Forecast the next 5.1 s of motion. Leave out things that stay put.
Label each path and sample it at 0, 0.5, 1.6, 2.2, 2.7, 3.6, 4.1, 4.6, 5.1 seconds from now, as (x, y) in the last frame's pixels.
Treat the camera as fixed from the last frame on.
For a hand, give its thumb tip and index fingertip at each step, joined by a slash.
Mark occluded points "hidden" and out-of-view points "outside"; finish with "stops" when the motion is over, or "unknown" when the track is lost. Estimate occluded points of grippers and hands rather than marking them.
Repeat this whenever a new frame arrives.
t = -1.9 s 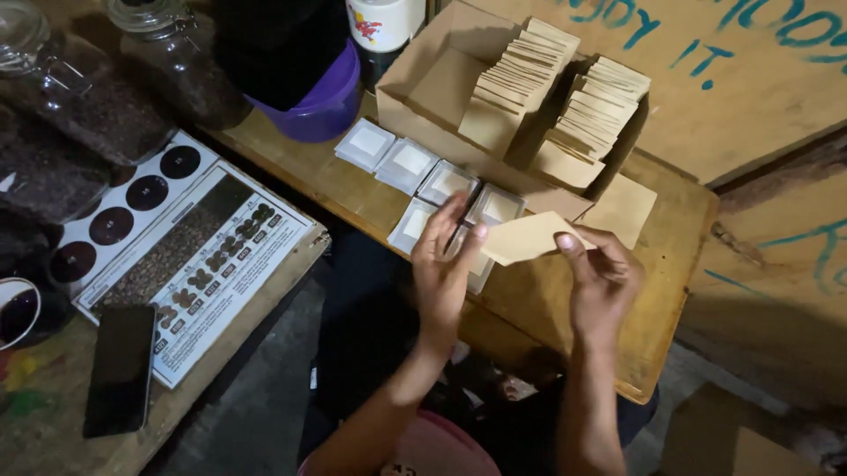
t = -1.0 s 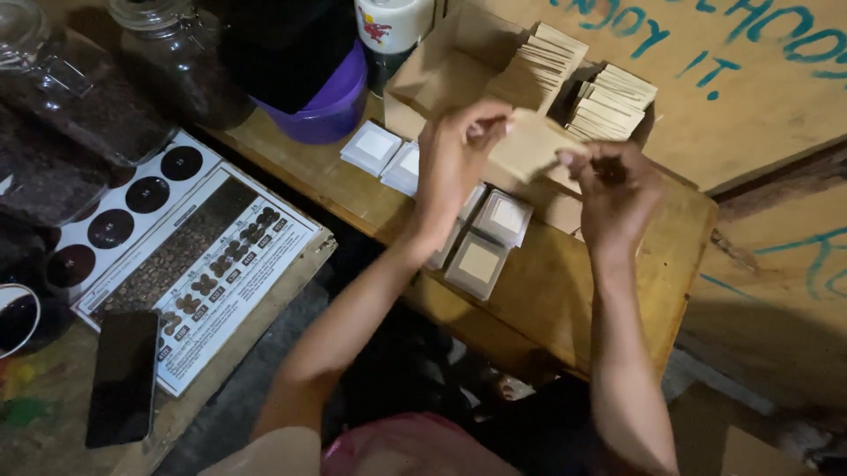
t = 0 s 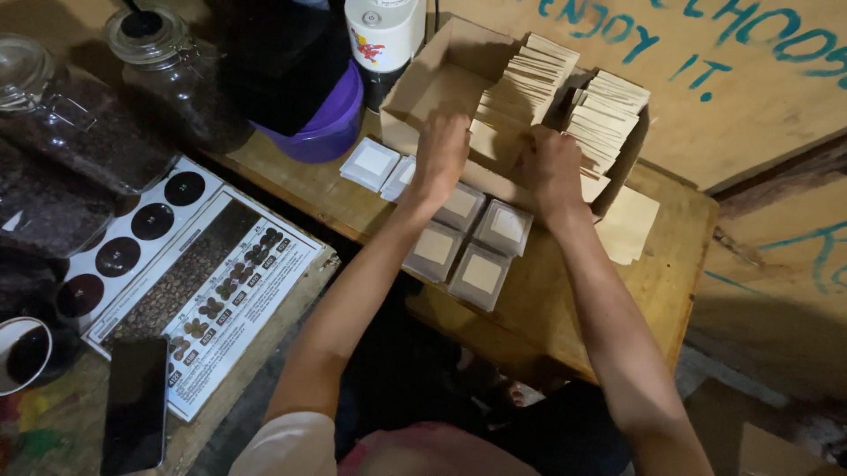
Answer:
brown paper envelope: (627, 223) (627, 223) (634, 215) (635, 208) (552, 235) (534, 236) stops
left hand: (466, 134)/(464, 137) (468, 140)/(465, 107) (533, 246)/(526, 227) (595, 283)/(564, 229) (518, 253)/(509, 261) (502, 240)/(500, 249) (498, 245)/(499, 248) (499, 242)/(500, 246) (501, 249)/(495, 252)
right hand: (524, 149)/(525, 146) (648, 134)/(622, 177) (656, 222)/(663, 222) (635, 212)/(648, 203) (586, 224)/(591, 233) (561, 237)/(580, 226) (555, 241)/(570, 223) (556, 239)/(568, 221) (548, 244)/(556, 242)

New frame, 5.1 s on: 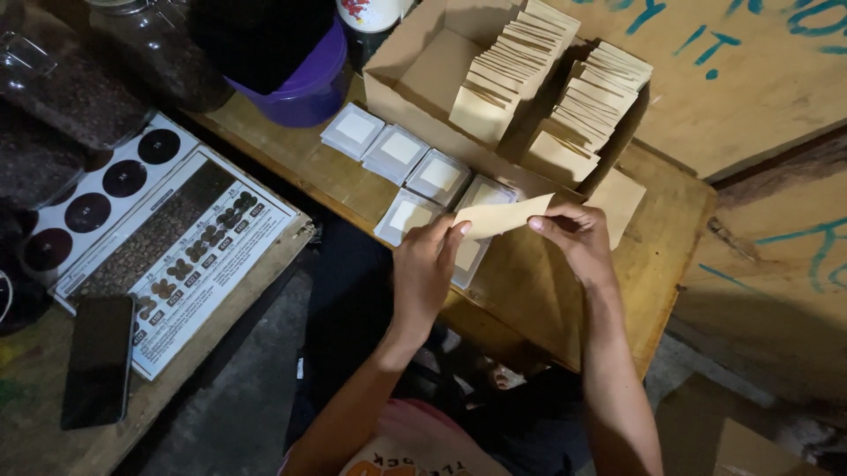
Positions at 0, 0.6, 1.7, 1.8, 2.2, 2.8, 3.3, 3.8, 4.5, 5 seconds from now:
brown paper envelope: (503, 217) (509, 223) (510, 213) (511, 209) (457, 213) (422, 207) (404, 205) (403, 208) (426, 222) (438, 233)
white drip filter sachet: (464, 258) (464, 258) (464, 258) (464, 258) (464, 258) (464, 258) (464, 258) (456, 258) (509, 267) (492, 270)
left hand: (467, 226)/(464, 229) (484, 238)/(458, 256) (466, 236)/(461, 217) (464, 230)/(458, 214) (499, 232)/(397, 178) (446, 209)/(364, 185) (422, 203)/(346, 183) (414, 205)/(350, 191) (436, 213)/(377, 199) (455, 223)/(397, 205)
right hand: (522, 225)/(531, 223) (548, 239)/(533, 218) (559, 224)/(547, 213) (556, 222)/(546, 210) (491, 265)/(482, 235) (497, 235)/(491, 225) (447, 266)/(491, 261) (465, 273)/(498, 258) (520, 264)/(533, 253) (497, 264)/(514, 261)

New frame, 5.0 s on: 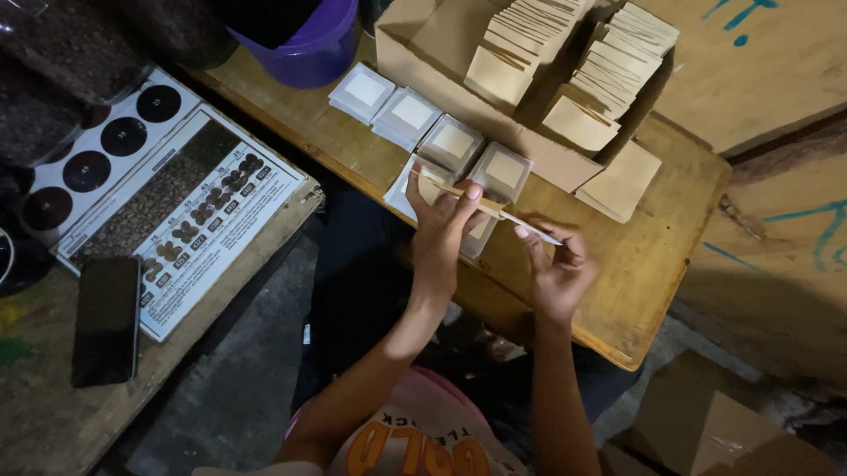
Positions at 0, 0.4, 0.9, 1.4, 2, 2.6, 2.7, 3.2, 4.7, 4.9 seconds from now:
brown paper envelope: (459, 194) (462, 195) (465, 194) (470, 194) (478, 204) (494, 197) (501, 186) (505, 140) outside outside
white drip filter sachet: (524, 226) (513, 220) (505, 216) hidden hidden hidden hidden hidden hidden hidden
left hand: (480, 182)/(415, 166) (483, 194)/(412, 170) (494, 193)/(417, 166) (492, 188)/(426, 172) (494, 182)/(434, 165) (474, 173)/(444, 165) (495, 176)/(462, 135) (480, 95)/(487, 89) outside outside
right hand: (516, 230)/(534, 226) (504, 227)/(515, 220) (513, 227)/(533, 219) (516, 226)/(532, 208) (511, 231)/(520, 202) (521, 220)/(535, 208) (535, 207)/(546, 192) (535, 123)/(559, 91) outside outside

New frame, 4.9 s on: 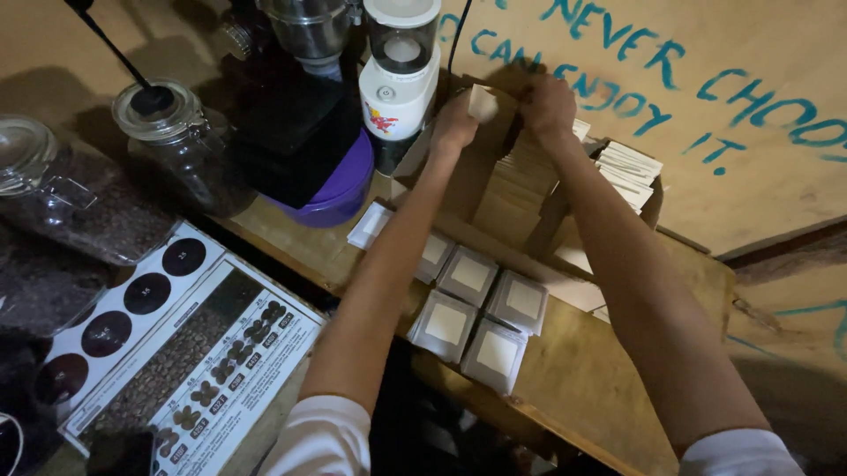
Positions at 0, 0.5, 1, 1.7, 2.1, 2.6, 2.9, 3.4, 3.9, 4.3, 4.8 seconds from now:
brown paper envelope: (647, 307) (647, 307) (647, 307) (656, 305) (773, 293) (631, 334) (613, 339) (593, 339) (591, 341) (594, 346) (601, 354)
left hand: (475, 109)/(482, 102) (475, 127)/(480, 98) (496, 239)/(503, 215) (552, 326)/(552, 298) (576, 338)/(575, 312) (580, 339)/(571, 347) (572, 342)/(564, 346) (541, 330)/(536, 329) (537, 331)/(532, 327) (545, 335)/(539, 333) (555, 348)/(546, 345)
right hand: (530, 101)/(523, 97) (590, 103)/(589, 95) (715, 259)/(722, 252) (667, 294)/(695, 290) (772, 288)/(777, 275) (639, 315)/(641, 308) (631, 312)/(646, 294) (617, 320)/(639, 308) (610, 328)/(625, 316) (601, 331)/(607, 330) (595, 343)/(611, 353)

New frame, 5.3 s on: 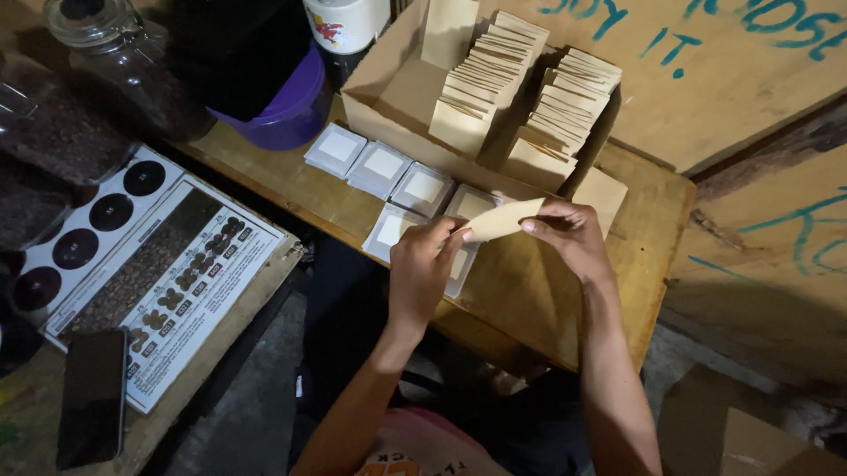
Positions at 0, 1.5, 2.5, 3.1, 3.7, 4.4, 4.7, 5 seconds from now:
brown paper envelope: (502, 221) (503, 217) (439, 219) (407, 214) (401, 218) (404, 218) (405, 216) (429, 216)
white drip filter sachet: (458, 266) (458, 266) (458, 266) (458, 266) (455, 277) (483, 231) (476, 224) (490, 230)
left hand: (468, 231)/(466, 234) (463, 229)/(460, 218) (448, 210)/(391, 176) (407, 209)/(356, 189) (394, 208)/(354, 192) (400, 205)/(369, 196) (404, 203)/(368, 201) (421, 206)/(373, 202)
right hand: (513, 226)/(527, 231) (539, 216)/(526, 197) (470, 259)/(464, 238) (459, 277)/(487, 280) (452, 292)/(484, 271) (489, 232)/(491, 222) (484, 222)/(489, 211) (494, 229)/(494, 224)

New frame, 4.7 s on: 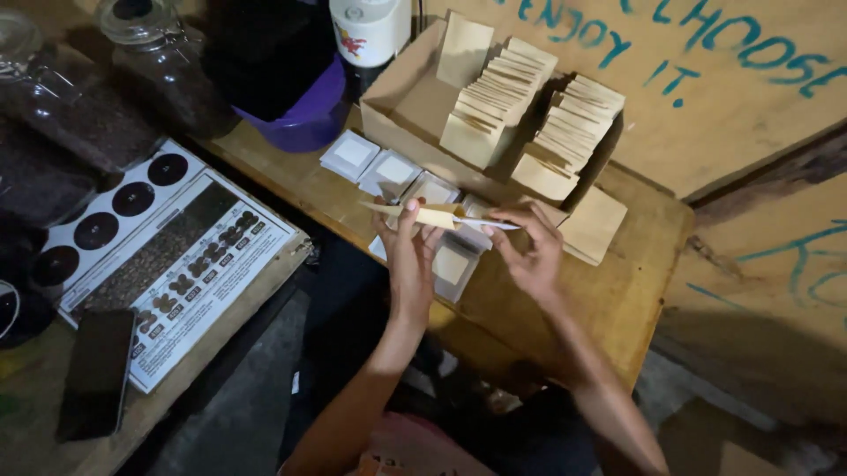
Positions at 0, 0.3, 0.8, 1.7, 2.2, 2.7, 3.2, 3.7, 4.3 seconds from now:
brown paper envelope: (413, 214) (435, 215) (436, 215) (447, 226) (446, 227) (519, 234) (471, 217) (467, 220) (493, 133)
left hand: (413, 200)/(378, 199) (429, 203)/(383, 200) (446, 205)/(383, 192) (458, 211)/(405, 206) (437, 211)/(416, 211) (467, 220)/(467, 207) (456, 222)/(457, 213) (449, 217)/(451, 207) (465, 119)/(463, 107)
right hand: (487, 225)/(492, 214) (496, 232)/(496, 227) (497, 226)/(501, 220) (491, 235)/(499, 224) (482, 253)/(520, 203) (537, 226)/(543, 218) (485, 252)/(482, 239) (493, 251)/(486, 249) (519, 134)/(529, 134)

